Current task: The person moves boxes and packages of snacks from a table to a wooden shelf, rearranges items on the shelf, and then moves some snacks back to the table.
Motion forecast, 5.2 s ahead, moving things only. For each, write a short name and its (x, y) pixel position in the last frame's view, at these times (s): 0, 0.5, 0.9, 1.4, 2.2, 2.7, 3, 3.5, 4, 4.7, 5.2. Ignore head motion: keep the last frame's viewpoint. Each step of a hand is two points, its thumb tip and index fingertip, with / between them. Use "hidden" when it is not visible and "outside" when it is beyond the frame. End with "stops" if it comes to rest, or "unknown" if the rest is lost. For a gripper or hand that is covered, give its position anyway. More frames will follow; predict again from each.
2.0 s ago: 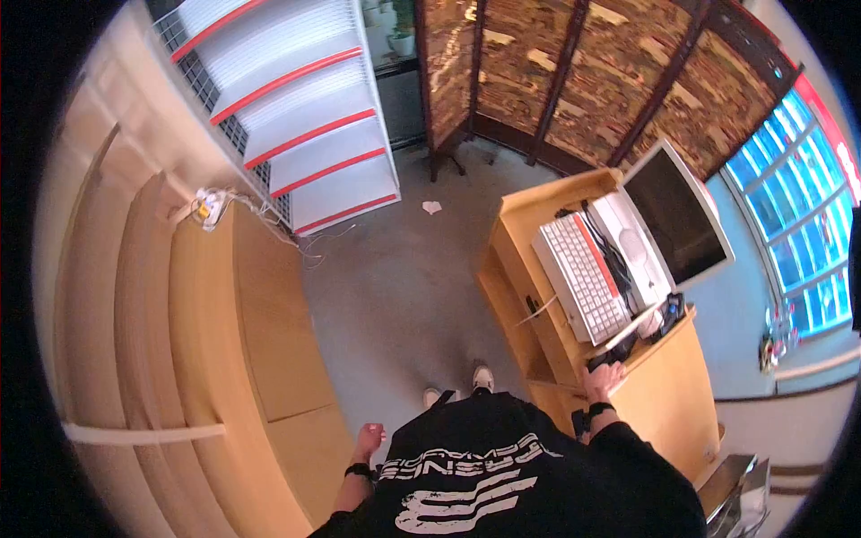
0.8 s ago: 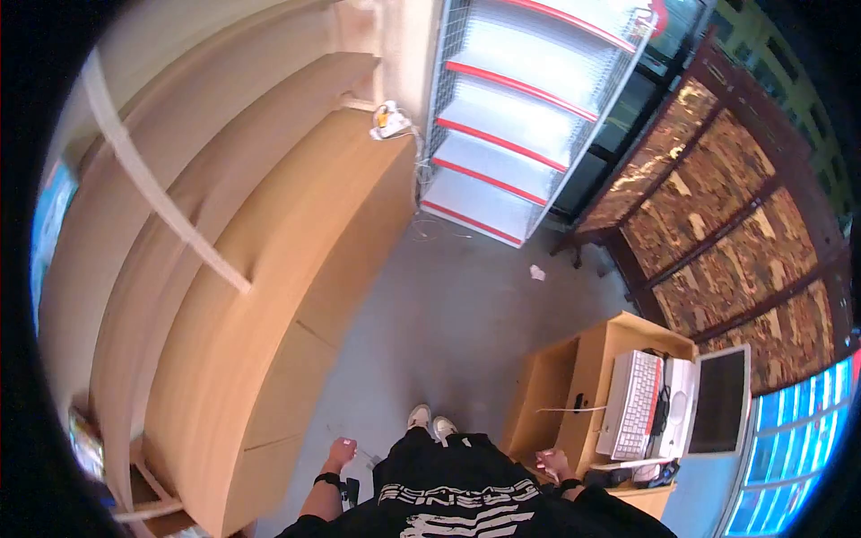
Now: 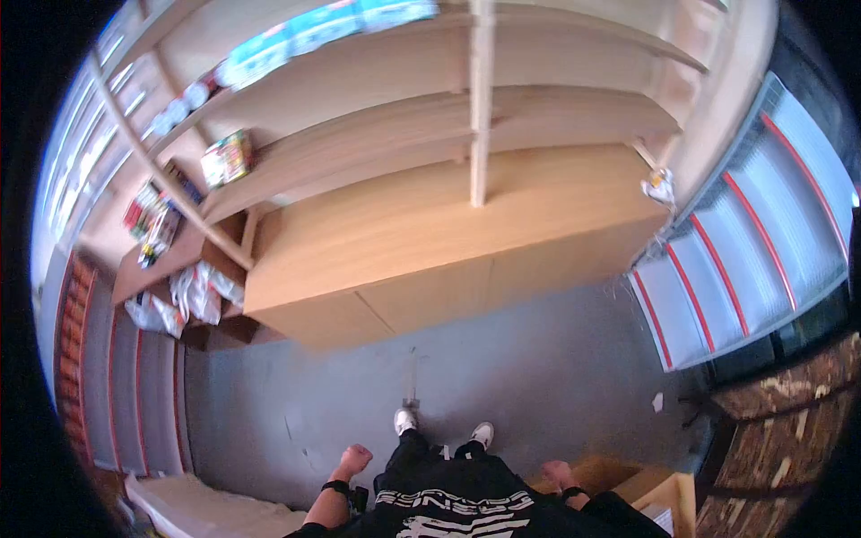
left hand: (369, 454)/(365, 453) (344, 480)/(346, 484) (317, 495)/(321, 496) (320, 496)/(322, 499) (254, 455)/(258, 459) (242, 445)/(246, 446) (209, 417)/(214, 419) (233, 451)/(235, 451) (213, 437)/(218, 438) (167, 375)/(169, 378) (132, 281)/(134, 280)
right hand: (542, 472)/(545, 467) (474, 406)/(480, 406) (383, 383)/(389, 382) (335, 365)/(340, 365) (269, 339)/(274, 339) (245, 329)/(250, 328) (208, 329)/(213, 326) (161, 317)/(164, 315) (143, 288)/(143, 286) (164, 236)/(174, 236) (159, 225)/(172, 231)

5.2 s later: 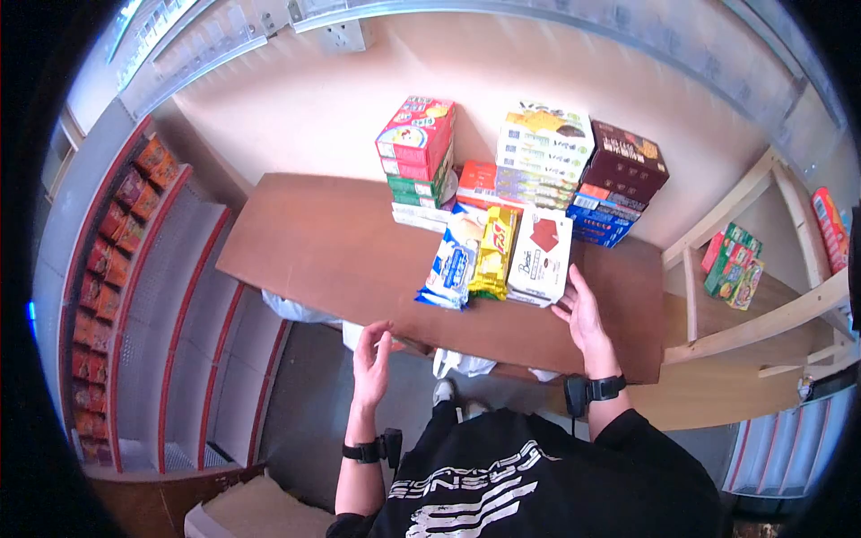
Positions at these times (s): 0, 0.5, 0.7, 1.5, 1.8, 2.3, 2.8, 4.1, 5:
white Bebirl biscuit box: (541, 253) (542, 253) (541, 254) (554, 262) (611, 296) (641, 347) (619, 400) (634, 356) (702, 424)
white Bebirl biscuit box: (535, 282) (536, 279) (536, 278) (540, 278) (598, 308) (662, 340) (635, 373) (644, 328) (721, 391)
left hand: (388, 335)/(388, 325) (421, 275)/(431, 264) (427, 282)/(430, 264) (432, 297)/(427, 271) (429, 293)/(429, 274) (413, 318)/(412, 302) (532, 419)/(528, 388) (617, 369)/(608, 306) (694, 438)/(681, 403)
right hand: (576, 269)/(559, 272) (563, 256)/(550, 265) (553, 258)/(545, 267) (566, 283)/(556, 284) (628, 323)/(626, 318) (633, 382)/(686, 357) (654, 407)/(662, 373) (641, 377)/(667, 331) (726, 420)/(726, 379)

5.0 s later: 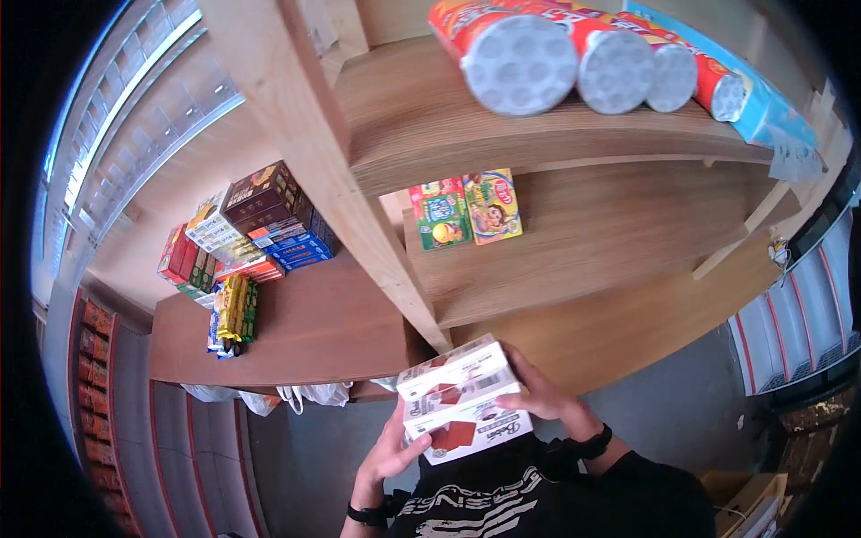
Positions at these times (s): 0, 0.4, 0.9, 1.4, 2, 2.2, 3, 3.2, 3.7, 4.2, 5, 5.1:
white Bebirl biscuit box: (464, 414) (593, 309) (626, 242) (628, 233) (633, 208) (591, 209) (578, 236) (571, 233) (547, 173) (541, 176) stops
white Bebirl biscuit box: (451, 367) (612, 267) (607, 251) (613, 247) (642, 226) (642, 226) (642, 226) (642, 226) (642, 226) (642, 226) (634, 224) (628, 223)
left hand: (427, 436)/(412, 392) (341, 331)/(336, 326) (349, 321)/(321, 311) stops
right hand: (495, 404)/(495, 342) (641, 314)/(620, 300) (649, 260)/(645, 256) (616, 275)/(650, 240) (622, 231)/(657, 213) (585, 235)/(624, 212) (563, 241)/(600, 209) (562, 255)/(580, 209) (524, 182)/(572, 141) (536, 189)/(570, 155) (609, 210)/(641, 182) (615, 222)/(653, 195)

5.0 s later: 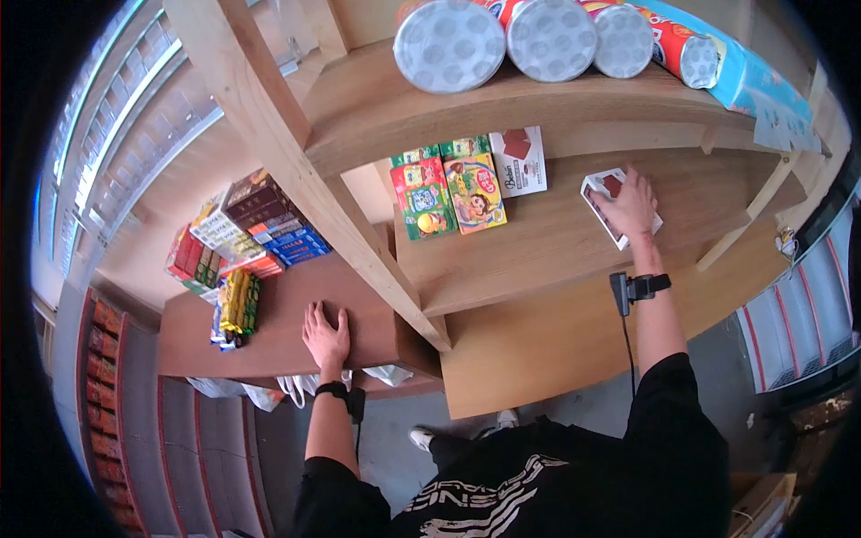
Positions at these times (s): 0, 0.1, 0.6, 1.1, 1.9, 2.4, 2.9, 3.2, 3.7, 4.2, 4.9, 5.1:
white Bebirl biscuit box: (618, 206) (614, 207) (593, 162) (571, 157) (567, 156) stops
right hand: (596, 196)/(628, 166) (604, 208)/(643, 179) (576, 171)/(617, 145) (552, 160)/(593, 132) (561, 181)/(588, 148) (560, 178)/(593, 149) (525, 234)/(536, 235) (523, 233)/(535, 235) (523, 234)/(537, 235) (520, 234)/(534, 238) (534, 221)/(551, 231) (533, 223)/(551, 231)

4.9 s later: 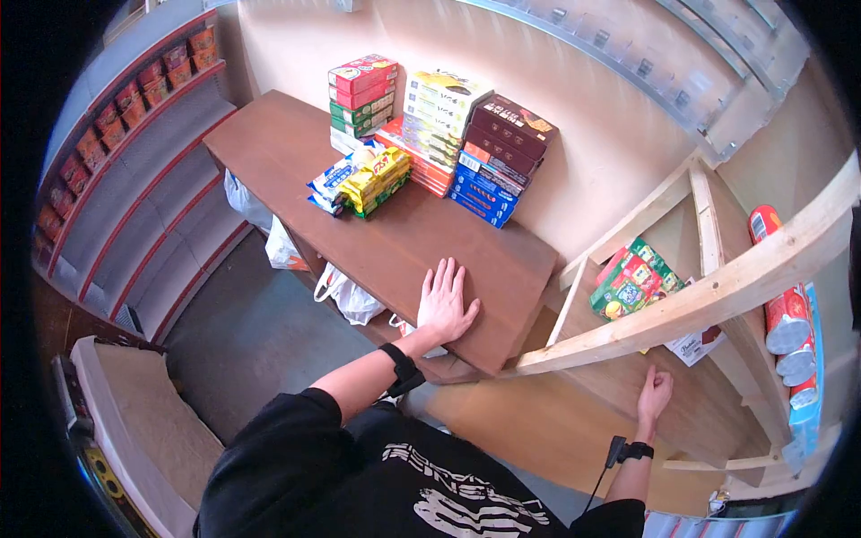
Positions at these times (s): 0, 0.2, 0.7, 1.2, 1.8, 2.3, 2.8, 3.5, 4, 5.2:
blue and white wafer packs: (339, 179) (339, 179) (339, 179) (346, 174) (344, 174) (345, 178) (331, 188) (298, 276) (524, 444) (656, 436)
left hand: (474, 299)/(458, 265) (471, 298)/(459, 268) (339, 151)/(324, 165) (348, 176)/(333, 189) (346, 183)/(326, 192) (348, 186)/(335, 196) (329, 198)/(320, 204) (277, 288)/(290, 285) (490, 468)/(505, 441) (656, 406)/(644, 400)
right hand: (654, 366)/(654, 380) (652, 367)/(653, 380) (650, 372)/(658, 373) (652, 371)/(656, 376) (652, 368)/(654, 380) (652, 369)/(654, 382) (651, 370)/(654, 382) (651, 372)/(653, 381) (654, 388)/(651, 389) (641, 459)/(641, 444)

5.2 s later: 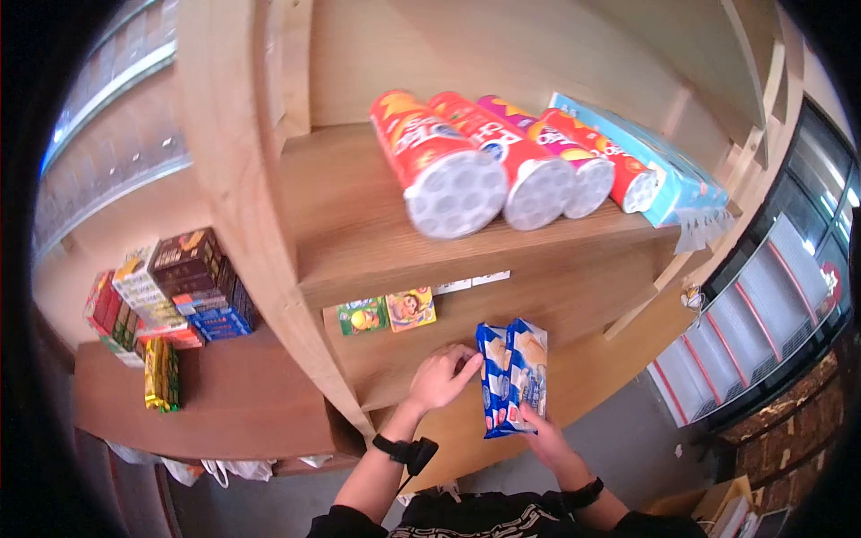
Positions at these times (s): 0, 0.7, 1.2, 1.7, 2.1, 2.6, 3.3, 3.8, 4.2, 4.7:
blue and white wafer packs: (513, 377) (432, 441) (419, 497) (248, 460) (203, 396) (191, 394) (188, 387) (187, 385) (184, 378) (184, 378)
left hand: (479, 358)/(470, 358) (471, 466)/(471, 452) (442, 506)/(423, 495) (258, 474)/(250, 464) (201, 398)/(207, 406) (225, 435)/(184, 397) (208, 429)/(187, 394) (201, 435)/(188, 396) (199, 423)/(181, 391) (235, 418)/(218, 399)
right hand: (523, 405)/(515, 388) (476, 474)/(458, 415) (477, 496)/(440, 471) (473, 326)/(471, 322) (458, 335)/(463, 329) (456, 339)/(462, 332) (456, 339)/(463, 332) (457, 339)/(464, 332) stops

